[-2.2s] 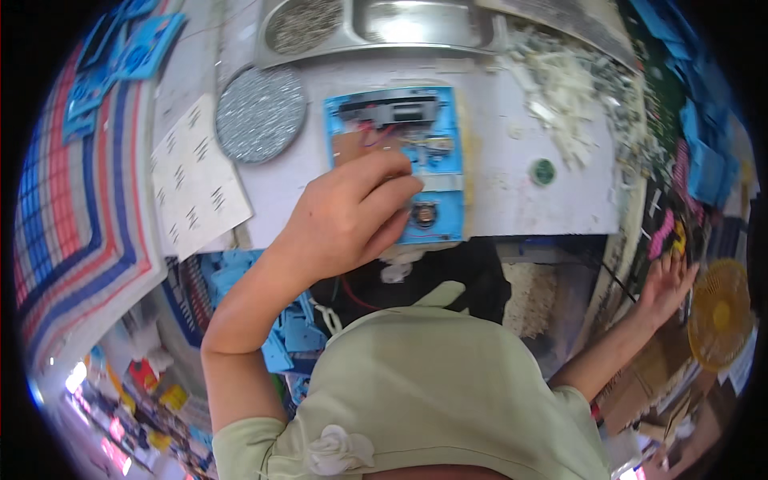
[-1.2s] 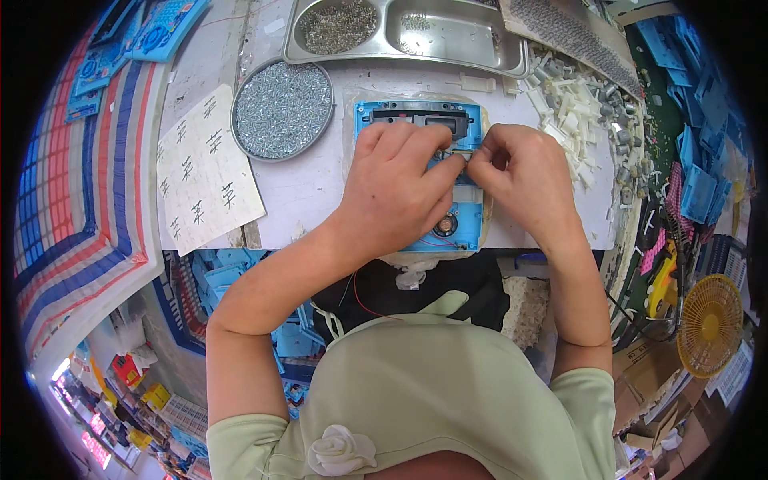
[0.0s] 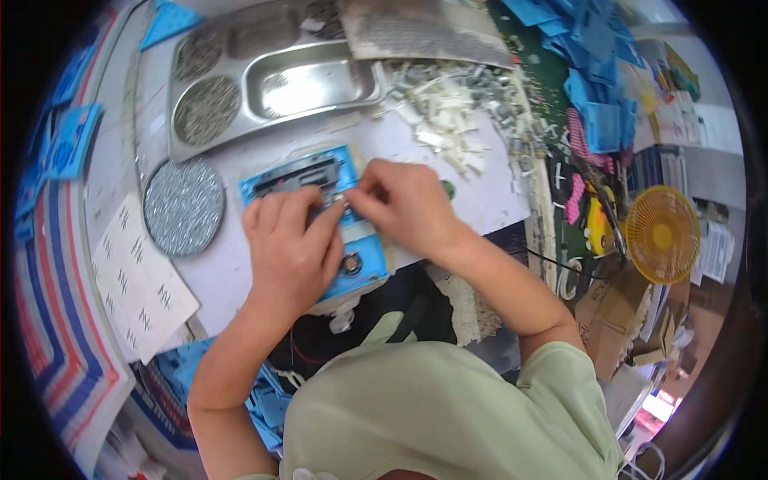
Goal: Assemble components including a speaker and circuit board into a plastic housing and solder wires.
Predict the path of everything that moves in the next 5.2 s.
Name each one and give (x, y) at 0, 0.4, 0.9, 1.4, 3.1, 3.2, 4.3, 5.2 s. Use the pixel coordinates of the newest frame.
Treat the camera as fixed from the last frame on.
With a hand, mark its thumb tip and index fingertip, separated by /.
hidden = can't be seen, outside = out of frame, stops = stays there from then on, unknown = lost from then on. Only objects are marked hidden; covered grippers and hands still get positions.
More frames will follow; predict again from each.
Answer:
blue plastic back cover: hidden hidden (588, 98) (584, 94) (336, 211) (336, 211) (320, 226) (316, 228)
left hand: (330, 232)/(340, 206) (326, 228)/(330, 206) (330, 210)/(330, 198) (342, 213)/(348, 170) (318, 272)/(265, 211) (317, 273)/(264, 213) (298, 295)/(267, 253) (179, 210)/(173, 210)
right hand: (353, 198)/(369, 193) (439, 97)/(437, 82) (594, 113)/(594, 102) (618, 178)/(592, 141) (388, 253)/(400, 188) (388, 253)/(398, 189) (385, 273)/(362, 225) (204, 178)/(205, 171)

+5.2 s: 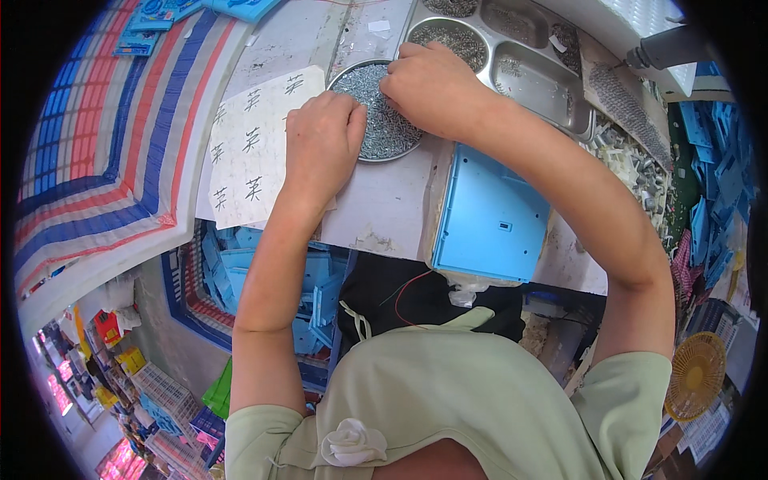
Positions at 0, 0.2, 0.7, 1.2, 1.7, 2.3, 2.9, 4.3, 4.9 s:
gray electric screwdriver: (666, 48) (666, 48) (666, 48) (666, 48) (666, 48) hidden hidden (640, 109) (673, 308)
left hand: (362, 113)/(355, 109) (392, 149)/(388, 149) (411, 170)/(416, 166) (414, 173)/(411, 173) (463, 158)/(448, 156) (384, 121)/(373, 116) (442, 161)/(434, 155) (488, 262)/(500, 244) (508, 273)/(524, 257)
right hand: (401, 102)/(403, 96) (439, 81)/(437, 80) (582, 174)/(573, 165) (546, 156)/(546, 154) (576, 161)/(571, 151) (537, 221)/(538, 206) (552, 220)/(554, 204) (693, 139)/(660, 61) (658, 365)/(668, 283)

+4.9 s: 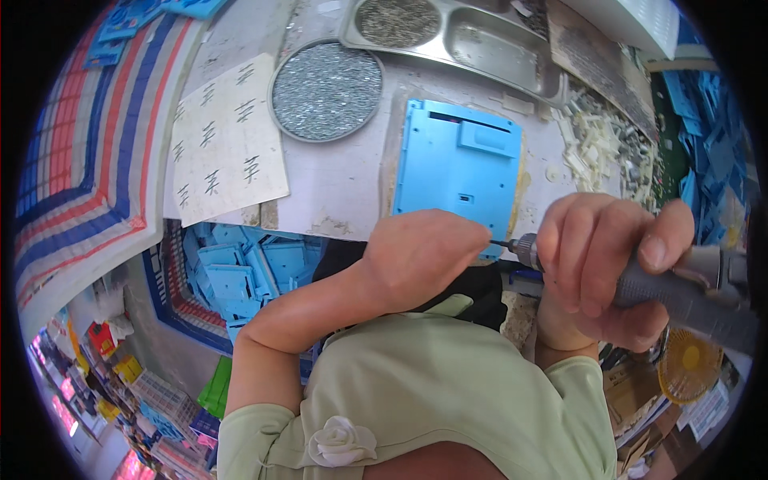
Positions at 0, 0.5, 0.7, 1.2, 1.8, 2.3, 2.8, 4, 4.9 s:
gray electric screwdriver: (666, 288) (677, 205) (689, 251) (647, 314) (643, 317) (633, 335) (632, 334) (651, 124) (653, 333)
left hand: (473, 251)/(487, 233) (331, 92)/(324, 86) (316, 68)/(306, 65) (320, 73)/(323, 61) (453, 219)/(449, 206) (466, 229)/(466, 220) (470, 232)/(463, 222) (469, 236)/(460, 227) (477, 271)/(478, 259)
right hand: (648, 362)/(658, 256) (682, 233)/(661, 117) (675, 269)/(677, 170) (589, 327)/(616, 256) (584, 337)/(609, 273) (555, 333)/(585, 288) (541, 327)/(568, 310) (565, 104)/(574, 105) (604, 399)/(627, 344)

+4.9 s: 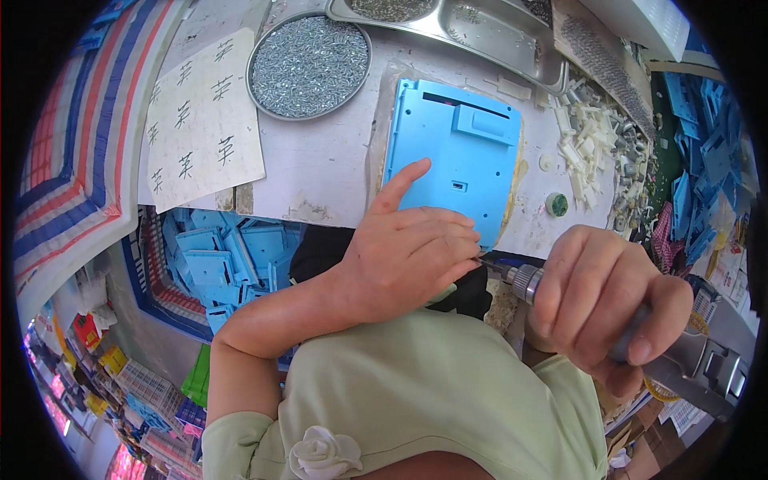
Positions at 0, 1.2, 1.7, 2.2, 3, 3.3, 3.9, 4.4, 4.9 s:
gray electric screwdriver: (660, 348) (582, 9) (615, 71) (578, 234) (537, 312) (536, 331) (564, 329) (677, 220) (673, 304)
left hand: (466, 262)/(468, 250) (313, 65)/(305, 73) (383, 151)/(372, 150) (389, 192)/(382, 179) (377, 207)/(373, 200) (387, 219)/(382, 210) (355, 174)/(387, 150) (451, 196)/(474, 182) (461, 162)/(472, 136)
right hand: (603, 412)/(632, 356) (467, 28)/(457, 4) (482, 83)/(471, 26) (458, 245)/(433, 139) (404, 311)/(419, 212) (418, 341)/(429, 247) (407, 306)/(427, 261) (616, 177)/(623, 147) (625, 277)/(632, 237)

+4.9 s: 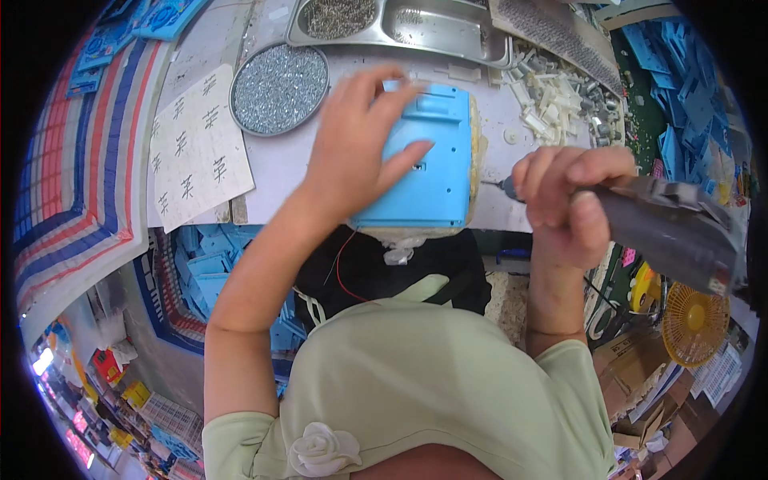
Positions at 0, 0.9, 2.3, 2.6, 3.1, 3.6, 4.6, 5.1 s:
blue plastic back cover: (418, 158) (385, 152) (412, 166) (417, 163) (230, 276) hidden hidden hidden
gray electric screwdriver: (648, 222) (695, 184) (593, 276) (601, 281) (701, 216) (672, 114) outside outside
blue plastic housing with circuit board: hidden hidden hidden hidden hidden (160, 11) (403, 159) (396, 156)
left hand: (417, 147)/(422, 121) (351, 131)/(348, 88) (422, 123)/(426, 92) (426, 118)/(430, 88) (187, 263)/(181, 250) (168, 130)/(179, 120) (404, 258)/(399, 241) (385, 242)/(391, 220)
right hand: (579, 204)/(579, 165) (655, 190)/(634, 109) (500, 280)/(508, 236) (507, 283)/(511, 236) (688, 238)/(693, 174) (639, 116)/(612, 60) (446, 147)/(436, 169) (450, 141)/(475, 135)

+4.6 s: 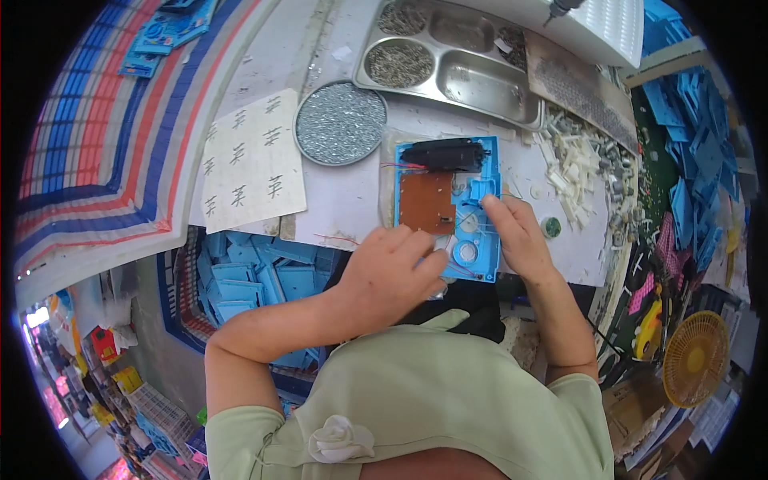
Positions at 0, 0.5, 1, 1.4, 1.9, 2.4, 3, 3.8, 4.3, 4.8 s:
left hand: (436, 290)/(435, 274) (420, 274)/(429, 255) (442, 299)/(465, 280) (388, 284)/(386, 281) (405, 276)/(405, 263) (395, 275)/(395, 264) (388, 272)/(393, 260) (386, 269)/(392, 257) (381, 273)/(389, 257) (464, 74)/(464, 71)
right hand: (484, 197)/(472, 215) (486, 192)/(507, 188) (471, 283)/(470, 260) (421, 276)/(417, 252) (424, 284)/(421, 265) outside (650, 21)/(638, 8) (461, 252)/(460, 235) (511, 182)/(507, 160) (525, 172)/(527, 165)

